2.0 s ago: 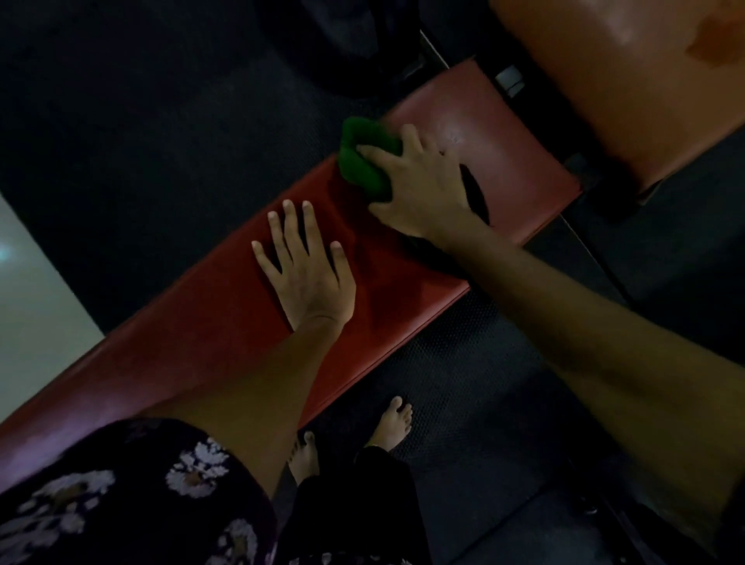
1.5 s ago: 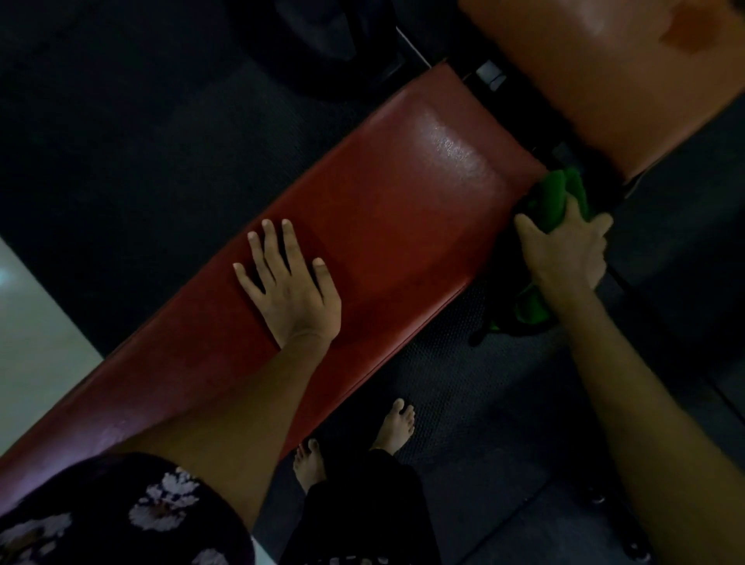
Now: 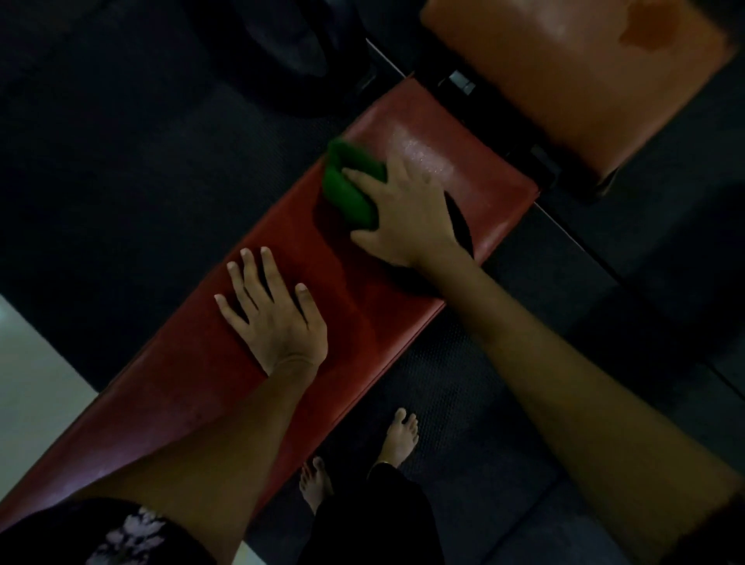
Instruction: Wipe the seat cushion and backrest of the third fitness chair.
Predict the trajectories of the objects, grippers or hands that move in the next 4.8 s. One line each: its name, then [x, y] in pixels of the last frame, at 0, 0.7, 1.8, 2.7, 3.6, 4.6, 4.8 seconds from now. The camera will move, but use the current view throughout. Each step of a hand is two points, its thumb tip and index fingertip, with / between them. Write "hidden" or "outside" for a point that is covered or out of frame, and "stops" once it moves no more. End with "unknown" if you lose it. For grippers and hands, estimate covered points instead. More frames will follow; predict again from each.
green and black cleaning cloth: [359, 198] [363, 223] [339, 284] [255, 291] [183, 463] [84, 521] [75, 504]
left hand: [295, 285]/[257, 253] [297, 285]/[260, 251] [303, 296]/[271, 255] [211, 439]/[176, 401] [90, 564]/[47, 537] outside outside
right hand: [353, 226]/[350, 161] [368, 245]/[365, 179] [338, 307]/[322, 245] [229, 326]/[240, 265] [176, 491]/[164, 424] [93, 544]/[51, 496] [71, 531]/[50, 474]

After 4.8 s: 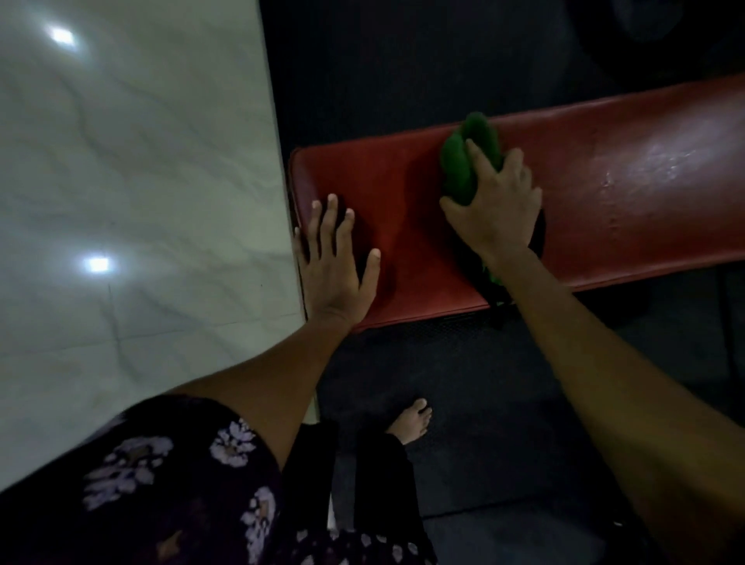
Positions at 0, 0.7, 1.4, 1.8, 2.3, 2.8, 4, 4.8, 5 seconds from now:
green and black cleaning cloth: [468, 175] [371, 173] [401, 326] [431, 312] [456, 325] [459, 322] [599, 302] [642, 290] [631, 290]
left hand: [373, 246]/[346, 213] [294, 168]/[298, 143] [418, 220]/[435, 183] [440, 233]/[457, 193] [441, 232]/[457, 193] [477, 223]/[491, 200] [598, 237]/[622, 207] [597, 240]/[622, 209] [594, 241]/[616, 208]
right hand: [444, 193]/[474, 136] [344, 197]/[374, 144] [366, 310]/[416, 310] [411, 297]/[448, 299] [437, 310]/[467, 316] [443, 306]/[469, 308] [606, 294]/[612, 293] [639, 280]/[653, 285] [627, 284]/[638, 279]

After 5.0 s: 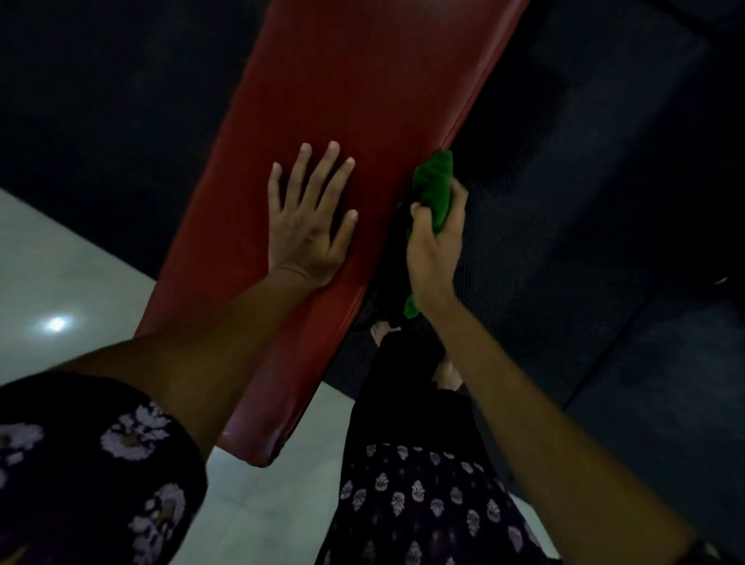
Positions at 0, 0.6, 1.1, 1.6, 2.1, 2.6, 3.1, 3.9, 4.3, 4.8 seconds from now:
green and black cleaning cloth: [431, 198] [476, 119] [520, 37] [537, 6] outside outside outside outside outside outside
left hand: [354, 205]/[344, 156] [446, 0]/outside outside outside outside outside outside outside outside outside
right hand: [416, 205]/[432, 176] [467, 126]/[478, 104] [504, 45]/[519, 30] [527, 2]/outside outside outside outside outside outside outside

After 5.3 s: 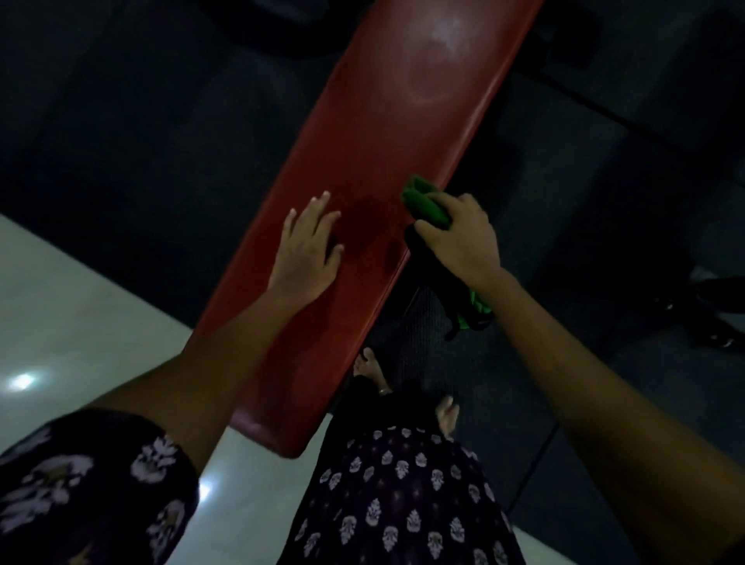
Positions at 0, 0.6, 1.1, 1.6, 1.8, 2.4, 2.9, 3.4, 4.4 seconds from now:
green and black cleaning cloth: [433, 219] [312, 446] [267, 461] [271, 473] [225, 450] [202, 432] [200, 367] [204, 320] [247, 247]
left hand: [332, 252]/[328, 218] [241, 376]/[224, 334] [239, 396]/[217, 343] [212, 388]/[190, 342] [196, 378]/[186, 339] [168, 367]/[186, 347] [197, 394]/[177, 359] [204, 384]/[173, 352] [219, 294]/[211, 280]
right hand: [411, 225]/[418, 197] [286, 481]/[298, 425] [272, 481]/[258, 451] [273, 485]/[262, 462] [212, 460]/[223, 437] [202, 450]/[204, 424] [201, 379]/[183, 344] [195, 328]/[194, 298] [248, 249]/[231, 221]

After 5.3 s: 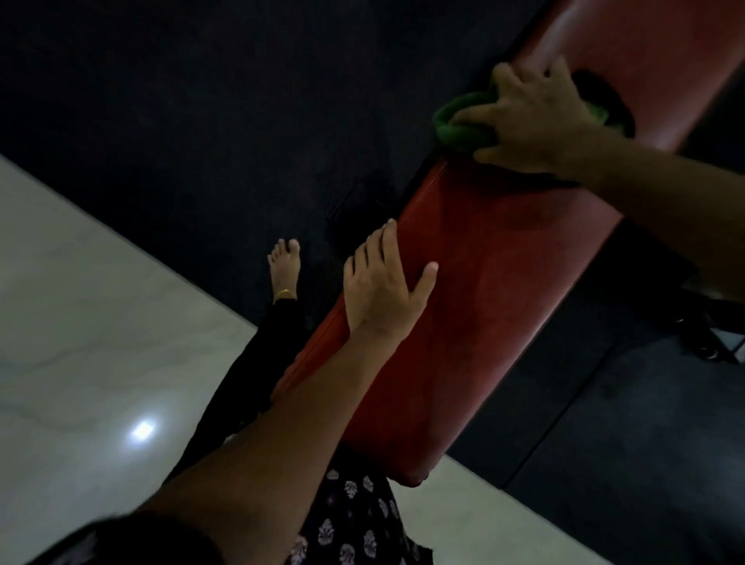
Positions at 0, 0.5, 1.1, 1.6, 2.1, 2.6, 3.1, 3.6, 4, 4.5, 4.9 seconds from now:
green and black cleaning cloth: [477, 128] [550, 31] [542, 53] [571, 12] [544, 46] outside outside outside outside outside outside
left hand: [433, 259]/[388, 224] [501, 159]/[457, 119] [505, 158]/[457, 127] [506, 155]/[458, 124] [496, 173]/[453, 127] [564, 85]/[508, 17] [597, 57]/outside [592, 46]/outside outside outside outside
right hand: [476, 141]/[463, 94] [534, 54]/[537, 2] [539, 56]/[539, 14] [556, 13]/outside [542, 61]/[536, 17] outside outside outside outside outside outside

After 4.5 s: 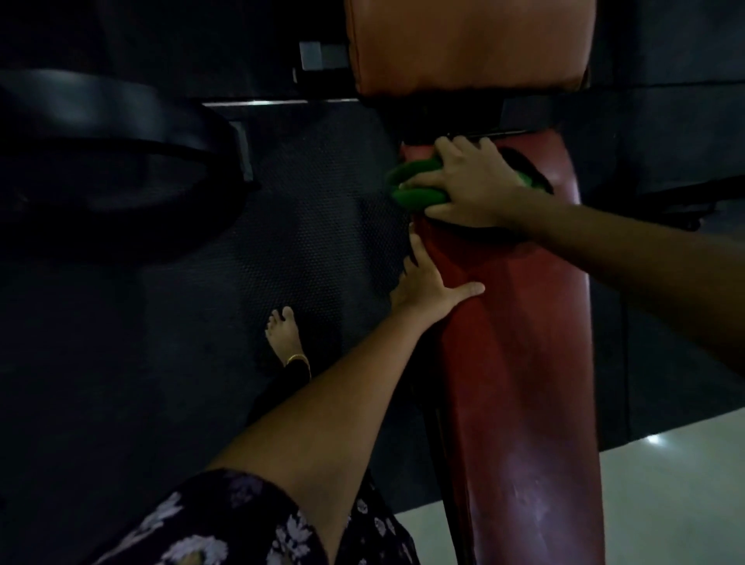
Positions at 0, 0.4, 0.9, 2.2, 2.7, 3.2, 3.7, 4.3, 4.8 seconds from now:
green and black cleaning cloth: [424, 189] [413, 140] [448, 51] outside outside outside outside outside outside
left hand: [487, 285]/[411, 225] [483, 286]/[410, 222] [382, 137]/[369, 106] outside outside outside outside outside outside
right hand: [419, 194]/[405, 164] [409, 156]/[411, 126] [435, 50]/[431, 21] outside outside outside outside outside outside

